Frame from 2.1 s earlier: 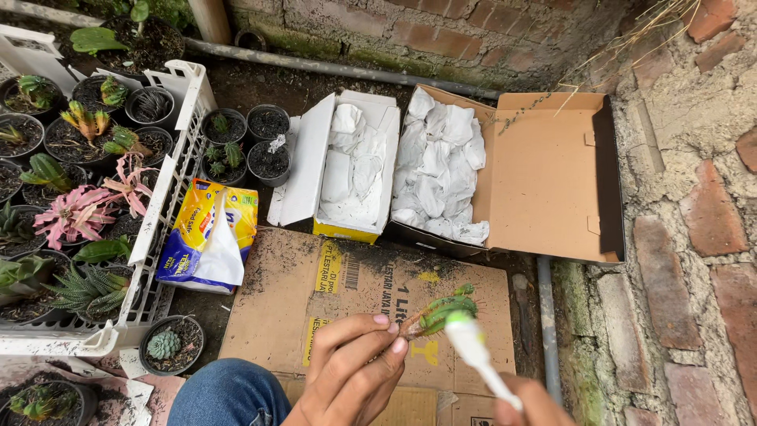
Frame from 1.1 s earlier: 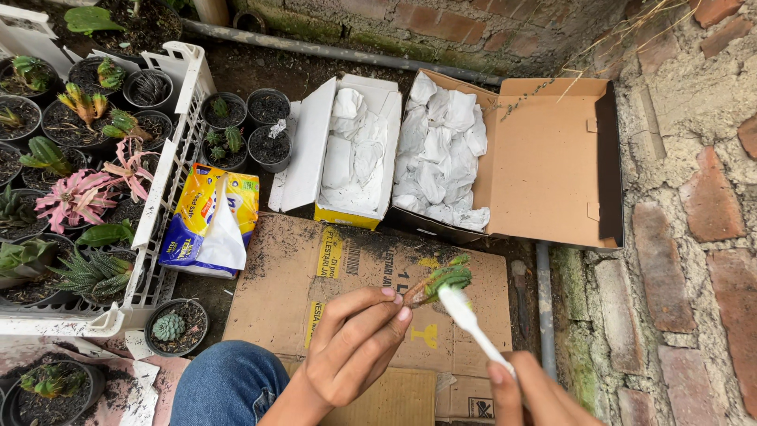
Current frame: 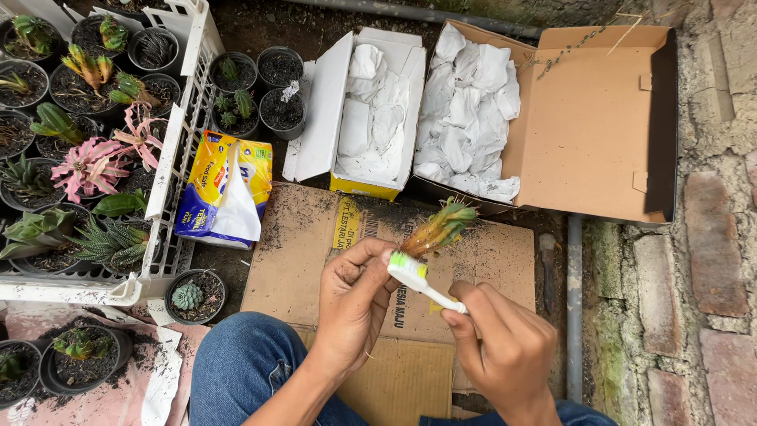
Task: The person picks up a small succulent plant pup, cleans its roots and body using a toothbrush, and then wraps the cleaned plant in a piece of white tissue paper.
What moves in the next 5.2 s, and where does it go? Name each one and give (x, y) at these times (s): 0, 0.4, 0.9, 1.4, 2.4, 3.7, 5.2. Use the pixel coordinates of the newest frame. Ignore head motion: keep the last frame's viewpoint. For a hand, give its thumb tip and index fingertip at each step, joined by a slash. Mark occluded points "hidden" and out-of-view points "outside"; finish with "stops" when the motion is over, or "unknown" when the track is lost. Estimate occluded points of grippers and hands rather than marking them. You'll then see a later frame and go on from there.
small green spiny succulent pup: (438, 230) (436, 228) (419, 221) (417, 226) (419, 229) (414, 226) (442, 254)
white and yellow toothbrush: (450, 304) (452, 307) (448, 315) (479, 314) (505, 310) (514, 319) (465, 348)
left hand: (393, 255)/(401, 259) (394, 256)/(403, 261) (385, 253)/(390, 257) (385, 258)/(386, 251) (385, 257)/(385, 252) (382, 256)/(385, 253) (414, 287)/(402, 282)
right hand: (452, 312)/(454, 297) (454, 314)/(451, 306) (458, 323)/(448, 331) (491, 331)/(468, 350) (513, 327)/(486, 359) (516, 330)/(481, 343) (466, 355)/(449, 350)

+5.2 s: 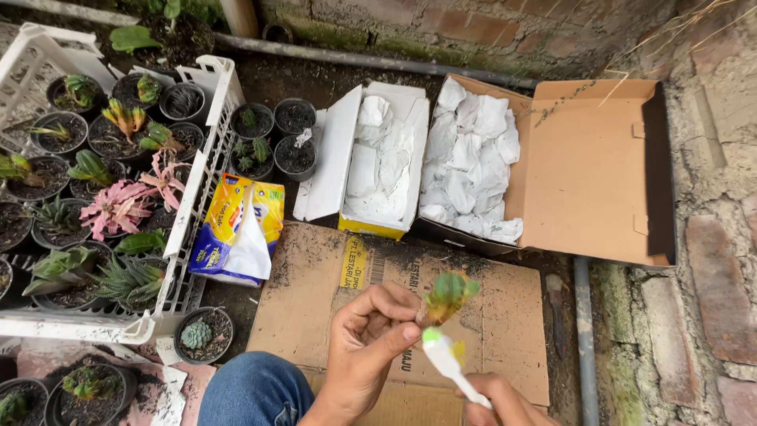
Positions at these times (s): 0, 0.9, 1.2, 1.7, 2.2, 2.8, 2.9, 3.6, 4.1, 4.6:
small green spiny succulent pup: (445, 297) (441, 274) (424, 264) (422, 263) (404, 262) (419, 263) (426, 259) (429, 263) (418, 249) (416, 246)
white and yellow toothbrush: (472, 394) (487, 359) (449, 371) (449, 365) (492, 362) (470, 354) (477, 351) (471, 349) (477, 341) (481, 349)
left hand: (418, 330)/(407, 324) (414, 313)/(401, 314) (402, 306)/(396, 306) (395, 301)/(397, 292) (415, 308)/(414, 298) (420, 313)/(408, 296) (419, 312)/(406, 299) (404, 305)/(402, 299) (394, 295)/(392, 289) (393, 291)/(389, 285)
right hand: (472, 402)/(455, 395) (495, 375)/(462, 392) (456, 381)/(449, 410) (453, 375)/(458, 396) (499, 375)/(478, 400) (481, 363)/(468, 369) (480, 357)/(474, 352) (475, 353)/(486, 367) (484, 345)/(494, 358) (482, 356)/(485, 371)

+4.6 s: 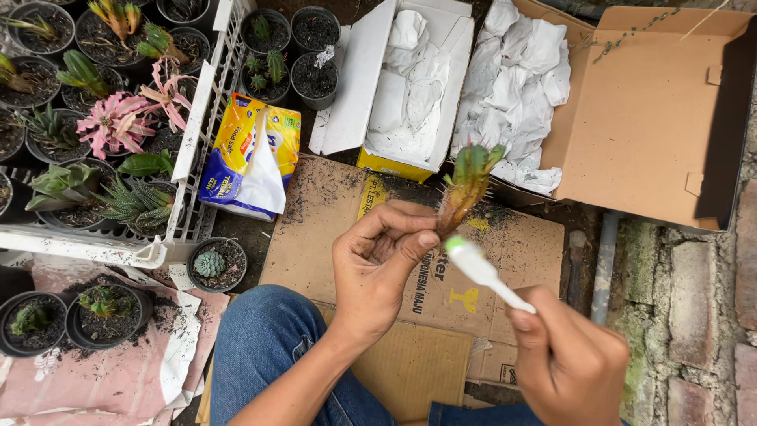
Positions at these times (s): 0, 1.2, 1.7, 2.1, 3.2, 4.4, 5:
small green spiny succulent pup: (465, 189) (488, 205) (489, 202) (489, 204) (479, 201) (466, 198) (452, 189)
white and yellow toothbrush: (520, 305) (524, 297) (515, 302) (517, 309) (536, 311) (504, 316) (504, 307)
left hand: (433, 237)/(429, 230) (435, 239)/(417, 249) (438, 242)/(416, 257) (439, 250)/(412, 246) (440, 247)/(447, 232) (431, 243)/(431, 224) (415, 230)/(428, 225)
right hand: (524, 313)/(520, 327) (530, 297)/(540, 326) (516, 304)/(532, 340) (520, 308)/(530, 344) (537, 317)/(529, 306) (503, 321)/(497, 334) (509, 310)/(500, 327)

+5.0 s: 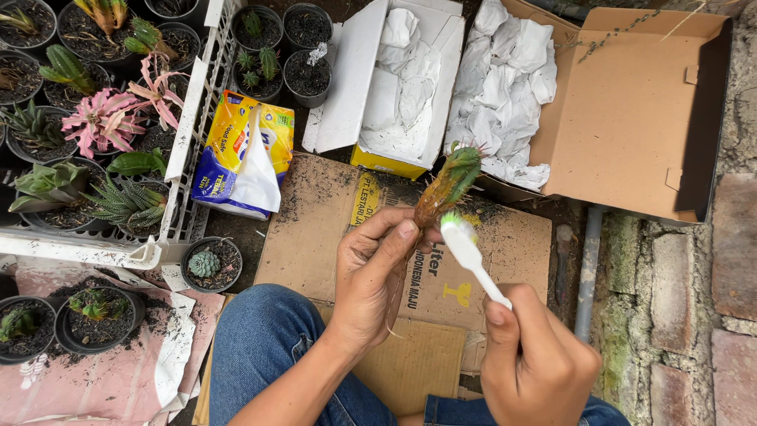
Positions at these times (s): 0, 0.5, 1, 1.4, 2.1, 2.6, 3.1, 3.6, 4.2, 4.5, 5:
small green spiny succulent pup: (447, 186) (443, 182) (462, 192) (468, 204) (487, 219) (474, 205) (446, 208) (376, 217) (412, 233) (334, 190) (243, 164)
white and yellow toothbrush: (499, 299) (501, 289) (528, 287) (529, 310) (579, 280) (586, 288) (435, 291) (411, 302) (420, 307) (411, 284) (453, 342)
left hand: (412, 226)/(424, 221) (412, 227)/(427, 239) (426, 236)/(436, 243) (430, 243)/(439, 252) (443, 254)/(446, 259) (434, 242)/(434, 247) (439, 249)/(434, 242) (373, 258)/(364, 246) (405, 270)/(397, 258) (328, 228)/(325, 220) (245, 194)/(246, 190)
right hand: (504, 302)/(495, 319) (504, 293)/(499, 306) (533, 296)/(512, 293) (537, 315)/(515, 322) (593, 290)/(555, 300) (592, 305)/(539, 300) (439, 298)/(442, 316) (407, 307)/(415, 307) (419, 310)/(424, 307) (396, 280)/(403, 277) (264, 173)/(271, 168)

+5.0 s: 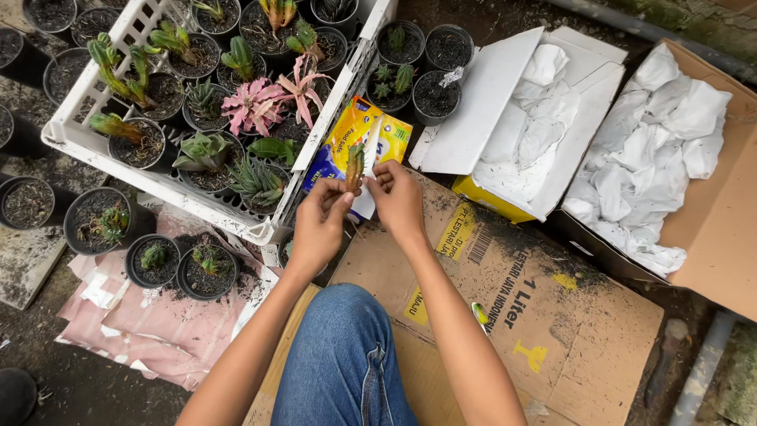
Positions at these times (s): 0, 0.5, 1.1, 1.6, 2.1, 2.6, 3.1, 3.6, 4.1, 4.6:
small green spiny succulent pup: (354, 168) (344, 161) (340, 174) (355, 186) (393, 190) (478, 270) (475, 271) (487, 291) (499, 309) (509, 309)
white and yellow toothbrush: (481, 316) (481, 316) (481, 316) (481, 316) (481, 316) (481, 316) (529, 393) (571, 411) stops
white tissue sheet: (369, 172) (374, 164) (395, 175) (417, 183) (444, 240) (477, 294) (469, 294) stops
left hand: (348, 196)/(350, 192) (339, 188)/(343, 189) (343, 198)/(349, 202) (356, 196)/(362, 203) (392, 210)/(391, 215) (471, 292)/(461, 295) (468, 284)/(457, 289) (476, 311)/(467, 312) (485, 324)/(480, 327) (495, 323)/(489, 325)
right hand: (367, 179)/(375, 176) (387, 175)/(391, 169) (405, 190)/(414, 171) (440, 189)/(443, 173) (467, 277)/(466, 265) (481, 342)/(493, 341) (524, 401)/(521, 396) outside/(580, 425) (510, 334)/(521, 330) (508, 335)/(528, 326)

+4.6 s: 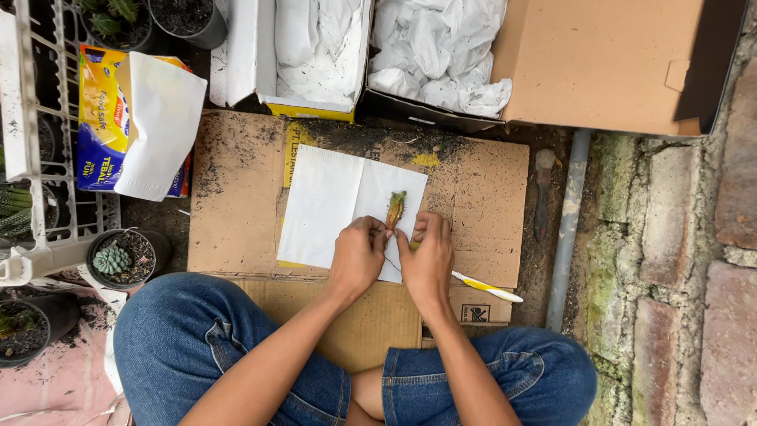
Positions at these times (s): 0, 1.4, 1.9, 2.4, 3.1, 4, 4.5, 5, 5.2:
white tissue sheet: (351, 212) (354, 209) (353, 208) (352, 208) (352, 203) (345, 195) (346, 191) stops
left hand: (386, 230)/(382, 234) (395, 234)/(381, 221) (390, 234)/(384, 226) (386, 229)/(382, 218) (380, 220)/(378, 210) (369, 221)/(365, 211) (368, 211)/(380, 196) (365, 214)/(374, 195) (363, 209)/(368, 192)
right hand: (403, 236)/(419, 219) (409, 231)/(423, 221) (408, 231)/(417, 225) (408, 226)/(409, 221) (399, 220)/(406, 209) (378, 207)/(405, 203) (378, 215)/(393, 215) (373, 213)/(388, 210) (374, 209)/(386, 207)

